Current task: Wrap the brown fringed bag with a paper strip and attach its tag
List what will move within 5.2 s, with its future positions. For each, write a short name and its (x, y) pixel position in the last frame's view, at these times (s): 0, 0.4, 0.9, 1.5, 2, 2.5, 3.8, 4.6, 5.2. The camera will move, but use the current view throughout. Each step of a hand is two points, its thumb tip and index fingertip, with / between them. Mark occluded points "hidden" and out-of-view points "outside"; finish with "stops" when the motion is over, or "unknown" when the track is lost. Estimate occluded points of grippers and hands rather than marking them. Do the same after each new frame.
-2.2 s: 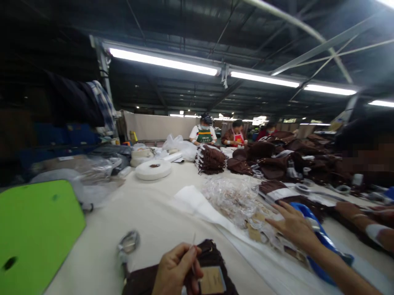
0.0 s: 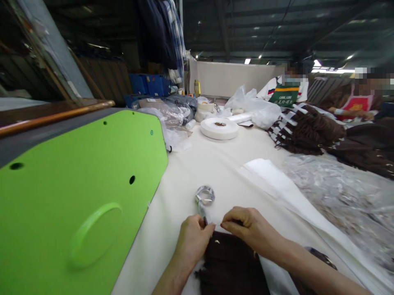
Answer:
brown fringed bag: (252, 270) (246, 267) (248, 271) (251, 273) (253, 275) (253, 276) (252, 275) (253, 276) (251, 281)
brown paper hang tag with string: (223, 225) (232, 221) (243, 217) (243, 217) (242, 218) (239, 216) (235, 218) stops
left hand: (212, 224)/(208, 231) (204, 221)/(203, 229) (202, 220)/(199, 228) (202, 221)/(200, 229) (202, 222)/(200, 228) (202, 223)/(201, 228) (197, 241)/(201, 244) (202, 228)/(203, 235) (201, 224)/(202, 238)
right hand: (223, 223)/(221, 231) (211, 225)/(210, 232) (216, 231)/(210, 234) (212, 227)/(209, 232) (210, 225)/(211, 233) (208, 228)/(210, 238) (207, 227)/(210, 238) (208, 228)/(211, 238) (212, 233)/(213, 241)

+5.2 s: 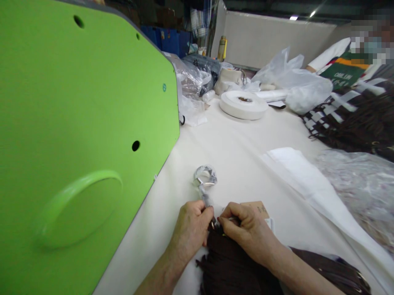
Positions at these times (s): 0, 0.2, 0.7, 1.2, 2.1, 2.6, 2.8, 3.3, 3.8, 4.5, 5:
brown fringed bag: (259, 272) (257, 272) (255, 269) (254, 270) (249, 271) (246, 272) (245, 272) (250, 274) (254, 267) (241, 267) (239, 270)
brown paper hang tag with string: (257, 211) (256, 211) (256, 210) (253, 210) (250, 210) (251, 209) (250, 208) (254, 209) (254, 208) (246, 209) (244, 210)
left hand: (212, 208)/(212, 224) (211, 207)/(211, 222) (212, 209)/(212, 223) (211, 209)/(211, 223) (205, 227)/(214, 228) (207, 229)/(211, 239) (203, 229)/(208, 238) (217, 209)/(208, 227) (213, 209)/(208, 230) (212, 211)/(207, 231) (205, 229)/(213, 232)
right hand: (225, 221)/(225, 230) (224, 221)/(225, 232) (217, 220)/(221, 231) (218, 221)/(223, 231) (219, 222)/(221, 233) (218, 220)/(222, 234) (218, 220)/(223, 233) (219, 223)/(223, 234) (222, 229)/(218, 236) (221, 230)/(220, 242) (219, 225)/(219, 238)

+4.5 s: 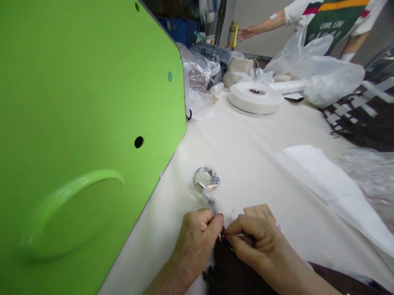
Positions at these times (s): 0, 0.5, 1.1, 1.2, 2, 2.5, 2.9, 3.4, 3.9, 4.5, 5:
brown fringed bag: (255, 283) (253, 284) (252, 289) (252, 289) outside outside outside outside stops
brown paper hang tag with string: (260, 215) (259, 215) (260, 215) (260, 214) (260, 216) (255, 213) (205, 232) (215, 222) (226, 218) (229, 220) (237, 225)
left hand: (221, 214)/(215, 236) (213, 233)/(222, 237) (203, 233)/(209, 241) (195, 228)/(202, 233) (205, 232)/(213, 244) (181, 233)/(184, 252) (182, 248)/(184, 268) (213, 235)/(215, 237) (198, 244)/(198, 241) (184, 243)/(192, 227) (188, 244)/(199, 233)
right hand: (231, 237)/(230, 249) (229, 230)/(229, 244) (227, 229)/(222, 234) (227, 229)/(219, 227) (229, 236)/(208, 229) (228, 234)/(217, 234) (214, 233)/(209, 243) (216, 234)/(218, 247) (236, 219)/(224, 214) (246, 229)/(210, 215) (245, 230)/(229, 227)

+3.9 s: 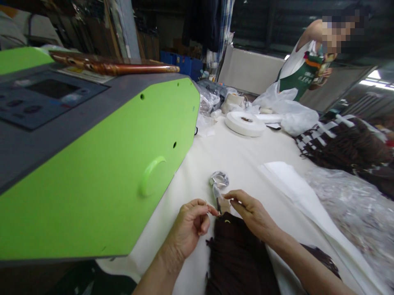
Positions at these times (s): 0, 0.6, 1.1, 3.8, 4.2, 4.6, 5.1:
brown fringed bag: (259, 262) (259, 262) (259, 262) (268, 272) (254, 260) stops
brown paper hang tag with string: (225, 205) (226, 208) (232, 211) hidden (184, 247) (184, 247) hidden
plastic-wrapped coiled strap: (219, 181) (219, 181) (219, 181) (219, 181) (219, 181) (220, 181) (246, 197)
left hand: (210, 209)/(209, 210) (202, 206)/(204, 202) (204, 207)/(209, 205) unknown
right hand: (232, 202)/(224, 200) (238, 213)/(213, 203) (238, 212)/(227, 211) (234, 234)/(231, 224) (246, 212)/(239, 210) (256, 217)/(248, 213) (255, 212)/(246, 189)

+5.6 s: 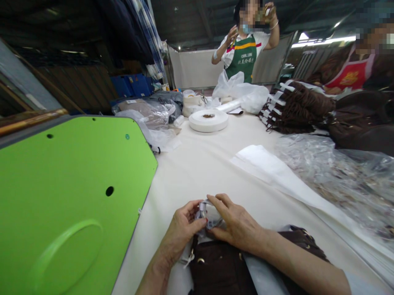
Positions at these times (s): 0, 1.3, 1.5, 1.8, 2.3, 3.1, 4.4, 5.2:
brown fringed bag: (249, 266) (249, 266) (249, 266) (249, 266) (249, 266) (249, 266) hidden (290, 289)
plastic-wrapped coiled strap: (210, 215) (209, 212) (211, 213) (215, 218) (216, 225) (206, 227) (221, 261) (222, 254)
left hand: (207, 221)/(207, 202) (211, 227)/(213, 205) (207, 225)/(211, 207) (205, 227)/(214, 215) (205, 230)/(212, 232) (208, 235)/(209, 218) (211, 287)/(233, 273) outside
right hand: (214, 228)/(205, 198) (210, 219)/(212, 208) (211, 223)/(213, 209) (215, 231)/(216, 216) (216, 240)/(211, 218) (215, 220)/(214, 224) unknown

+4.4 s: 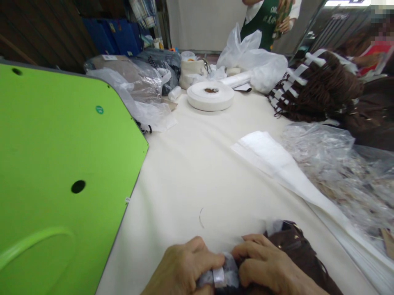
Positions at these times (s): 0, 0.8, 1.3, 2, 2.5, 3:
brown fringed bag: hidden (277, 275) (272, 282) (275, 269) outside outside
plastic-wrapped coiled strap: (220, 274) (222, 265) (223, 260) hidden hidden hidden
left hand: (205, 289)/(229, 274) outside (228, 277)/(241, 269) outside (245, 254)/(233, 249) (256, 236)/(238, 222)

